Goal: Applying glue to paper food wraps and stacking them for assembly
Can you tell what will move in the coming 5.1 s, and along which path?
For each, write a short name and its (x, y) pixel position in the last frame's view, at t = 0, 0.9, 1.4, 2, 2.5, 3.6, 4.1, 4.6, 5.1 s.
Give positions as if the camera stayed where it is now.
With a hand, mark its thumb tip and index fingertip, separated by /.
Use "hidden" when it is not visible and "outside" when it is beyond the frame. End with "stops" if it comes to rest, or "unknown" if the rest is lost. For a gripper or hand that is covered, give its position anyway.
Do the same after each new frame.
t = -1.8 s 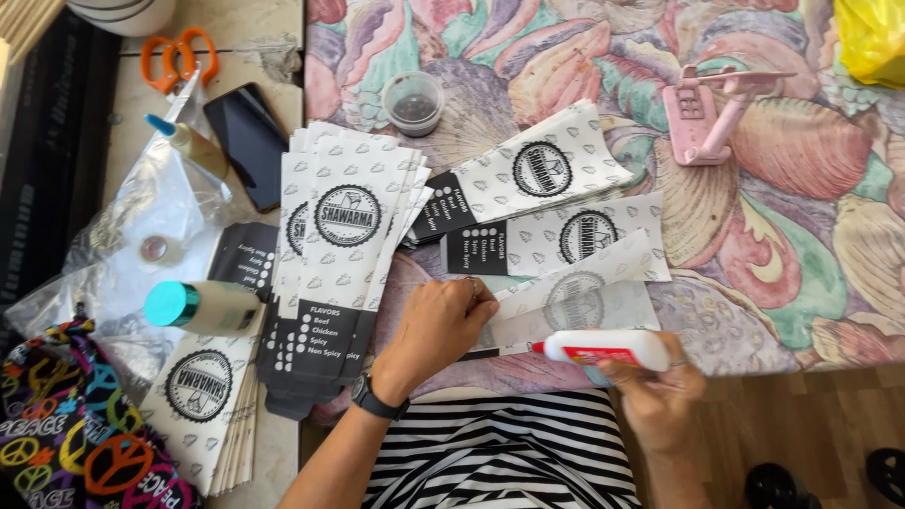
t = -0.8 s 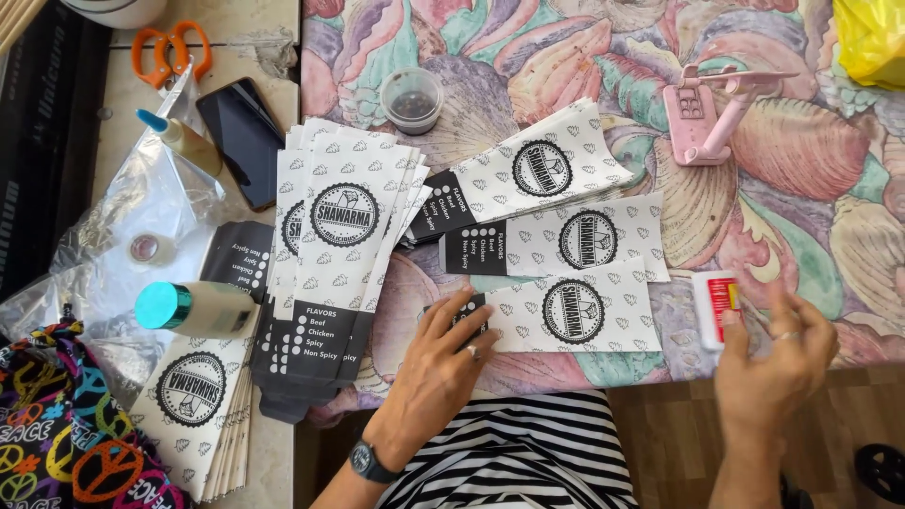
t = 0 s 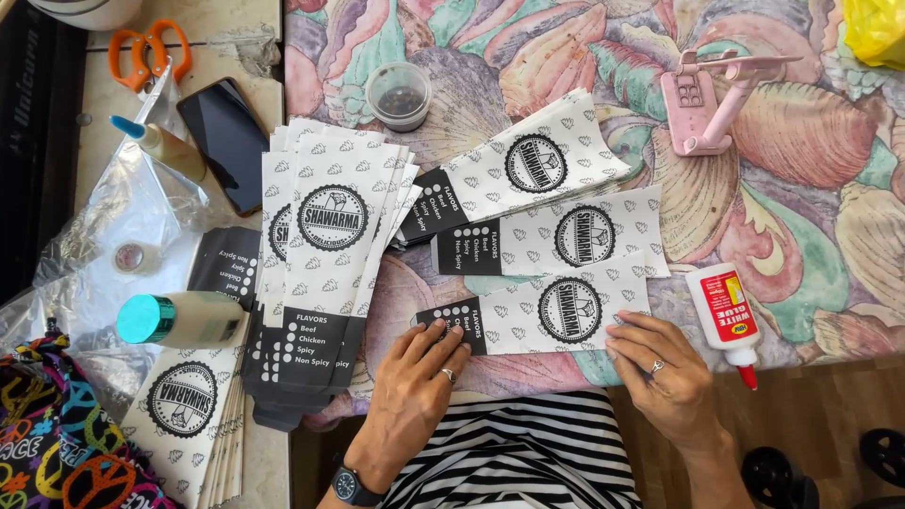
white glue bottle with red nozzle: (725, 314) (725, 314) (725, 314) (725, 314) (723, 304) (730, 346) (592, 352) (478, 344) (711, 314)
shawarma paper wrap: (544, 312) (540, 315) (546, 313) (540, 374) (341, 253) stops
shawarma paper wrap: (554, 238) (554, 238) (554, 238) (553, 240) (520, 310) (545, 299) (542, 294) (545, 292) (529, 312)
left hand: (452, 359)/(465, 346) (500, 343)/(506, 289) (465, 353)/(457, 297) (451, 392)/(457, 353) (383, 311)/(418, 288) (486, 297)/(462, 312) (482, 288)/(463, 299) (482, 288)/(468, 293) (483, 349)/(489, 329)
right hand: (609, 347)/(605, 341) (535, 351)/(535, 280) (654, 350)/(651, 288) (619, 324)/(610, 252) (727, 322)/(779, 279) (725, 350)/(758, 342) (584, 368)/(597, 346) (474, 359)/(484, 329) (724, 314)/(769, 274)

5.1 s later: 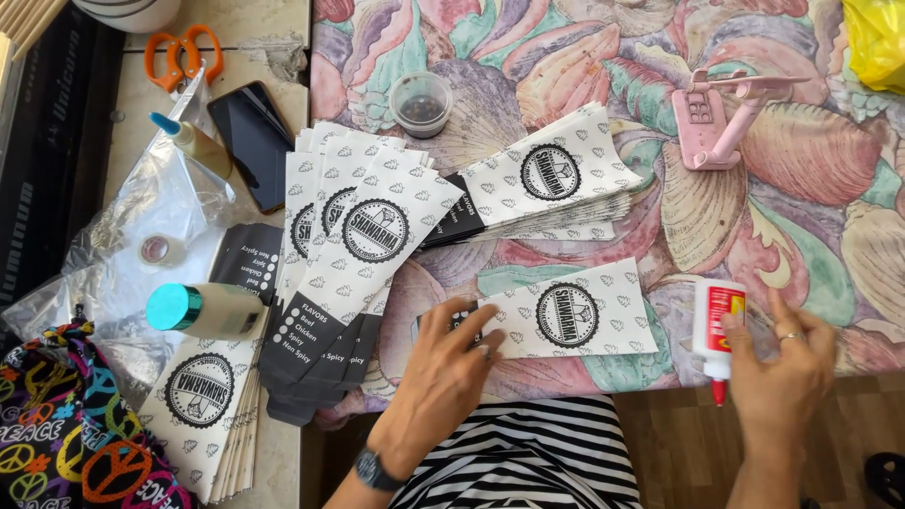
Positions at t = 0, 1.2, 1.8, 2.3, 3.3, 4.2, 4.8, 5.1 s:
white glue bottle with red nozzle: (720, 327) (724, 326) (724, 326) (724, 326) (724, 326) (736, 358) (731, 350) (656, 350)
shawarma paper wrap: (543, 318) (540, 319) (537, 315) (540, 321) (359, 234) (337, 229) stops
shawarma paper wrap: (525, 181) (525, 181) (525, 181) (525, 181) (545, 309) stops
left hand: (496, 354)/(502, 334) (455, 370)/(471, 356) (506, 346)/(485, 289) (476, 358)/(425, 299) (330, 250)/(327, 263) (506, 336)/(501, 338) (492, 301)/(479, 310) (489, 297)/(477, 309)
right hand: (732, 327)/(777, 290) (553, 334)/(553, 320) (542, 353)/(556, 274) (574, 415)/(599, 327) (556, 356)/(559, 323) (722, 373)/(751, 359) (721, 357)/(752, 342) (645, 357)/(666, 350)

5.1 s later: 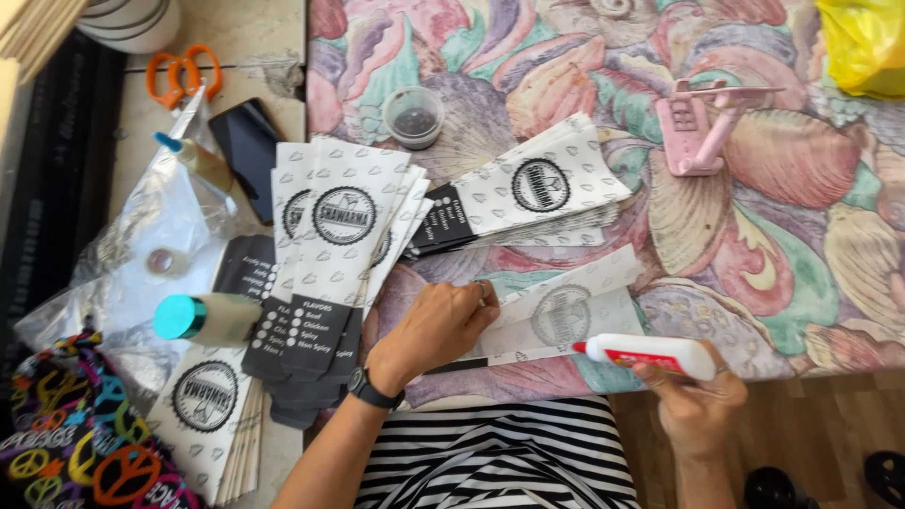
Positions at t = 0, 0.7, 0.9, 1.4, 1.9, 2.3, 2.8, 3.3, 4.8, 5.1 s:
white glue bottle with red nozzle: (648, 355) (561, 348) (696, 323) (701, 321) (701, 321) (701, 321) (692, 313) (751, 354) (495, 357) (567, 356)
shawarma paper wrap: (543, 317) (541, 305) (537, 321) (537, 321) (535, 331) (402, 275) (339, 234) stops
shawarma paper wrap: (515, 194) (515, 194) (515, 194) (515, 194) (515, 194) (525, 198) (532, 309) stops
left hand: (486, 305)/(474, 317) (510, 333)/(496, 325) (506, 348)/(508, 343) (493, 360)/(509, 338) (526, 421)/(536, 356) (359, 304)/(350, 300) (503, 347)/(503, 316) (507, 351)/(509, 332) (497, 300)/(486, 301) (499, 317)/(495, 328)
right hand: (639, 362)/(658, 355) (565, 363)/(572, 345) (709, 318)/(749, 312) (508, 420)/(523, 344) (610, 310)/(622, 266) (562, 226)/(534, 218) (682, 322)/(683, 303) (749, 368)/(780, 337) (495, 372)/(508, 346) (593, 366)/(582, 332)

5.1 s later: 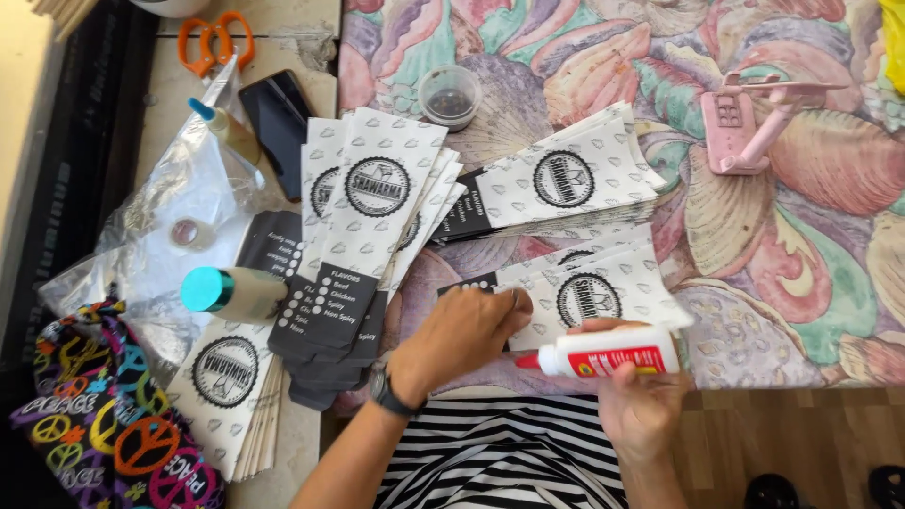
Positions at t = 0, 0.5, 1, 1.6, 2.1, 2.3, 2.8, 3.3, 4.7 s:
white glue bottle with red nozzle: (608, 355) (723, 391) (753, 297) (756, 312) (816, 372) (705, 358) (754, 347) (619, 354) (766, 341)
shawarma paper wrap: (564, 305) (563, 312) (568, 376) (368, 209) stops
left hand: (526, 311)/(520, 323) (534, 375)/(542, 346) (511, 389)/(530, 411) (414, 277)/(449, 274) (535, 340)/(540, 329) (527, 320)/(517, 334) (525, 306)/(512, 320) (523, 299)/(509, 311) (511, 378)/(544, 353)
right hand: (626, 367)/(614, 332) (742, 387)/(727, 341) (721, 279)/(737, 252) (742, 308)/(761, 290) (805, 379)/(838, 368) (684, 366)/(703, 361) (739, 349)/(775, 338) (604, 366)/(621, 348) (642, 395)/(660, 345)

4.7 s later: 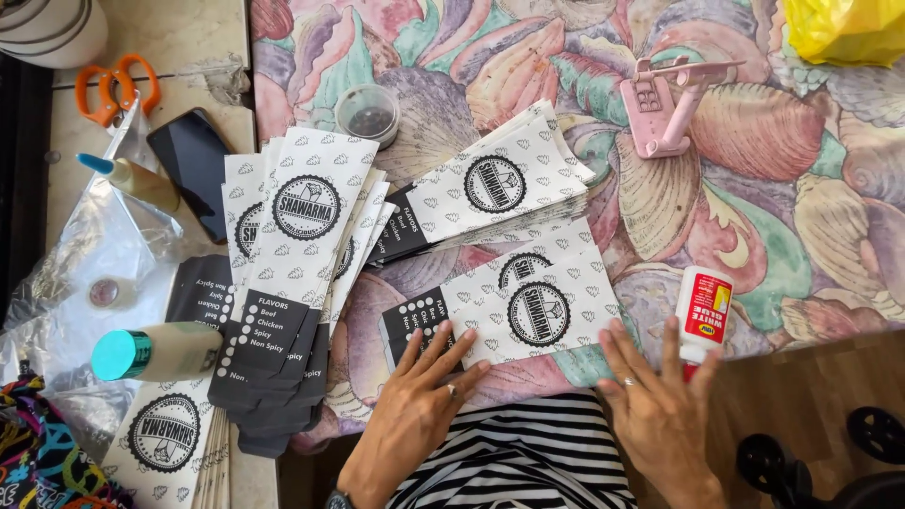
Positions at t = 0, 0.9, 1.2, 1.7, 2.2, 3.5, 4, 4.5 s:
white glue bottle with red nozzle: (704, 314) (704, 314) (699, 309) (715, 342) (628, 327) (687, 324) (506, 347) (638, 311)
shawarma paper wrap: (512, 320) (313, 230) stops
shawarma paper wrap: (505, 273) (504, 308) (499, 304) (501, 309) (505, 306) (506, 305) (512, 297) (504, 303)
left hand: (462, 387)/(491, 358) (265, 243)/(269, 238) (432, 324)/(457, 301) (483, 335)/(480, 341) (474, 313)/(453, 338) (474, 313)/(454, 331) (471, 297)/(456, 307) (482, 328)/(472, 341)
right hand: (594, 384)/(605, 332) (544, 362)/(537, 325) (683, 310)/(722, 275) (746, 327)/(753, 316) (621, 340)/(655, 319) (683, 330)/(722, 324) (505, 362)/(526, 337) (650, 325)/(683, 302)

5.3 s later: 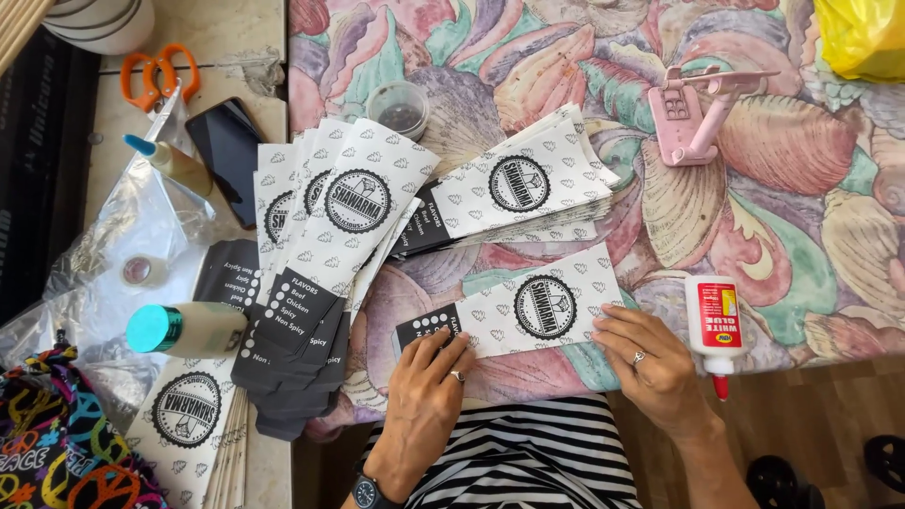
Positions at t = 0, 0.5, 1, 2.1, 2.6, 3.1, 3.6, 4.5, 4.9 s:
white glue bottle with red nozzle: (715, 324) (715, 324) (715, 324) (715, 324) (715, 324) (715, 324) (765, 338) (727, 328) (610, 342)
shawarma paper wrap: (519, 312) (517, 310) (519, 312) (416, 275) (330, 230) (324, 236) stops
shawarma paper wrap: (496, 194) (496, 194) (496, 194) (512, 185) (499, 196) (547, 312) (540, 312) (537, 309) (543, 303)
left hand: (459, 361)/(469, 354) (469, 368)/(497, 343) (500, 337)/(508, 287) (360, 304)/(358, 285) (314, 244)/(324, 225) (512, 352)/(509, 315) (514, 354)/(516, 328) (491, 318)/(478, 342) (488, 307)/(466, 329)
right hand: (597, 344)/(592, 333) (542, 326)/(536, 311) (554, 342)/(574, 259) (532, 219)/(534, 211) (530, 226)/(525, 194) (601, 336)/(596, 310) (755, 344)/(771, 333) (716, 332)/(750, 320) (607, 352)/(621, 341)

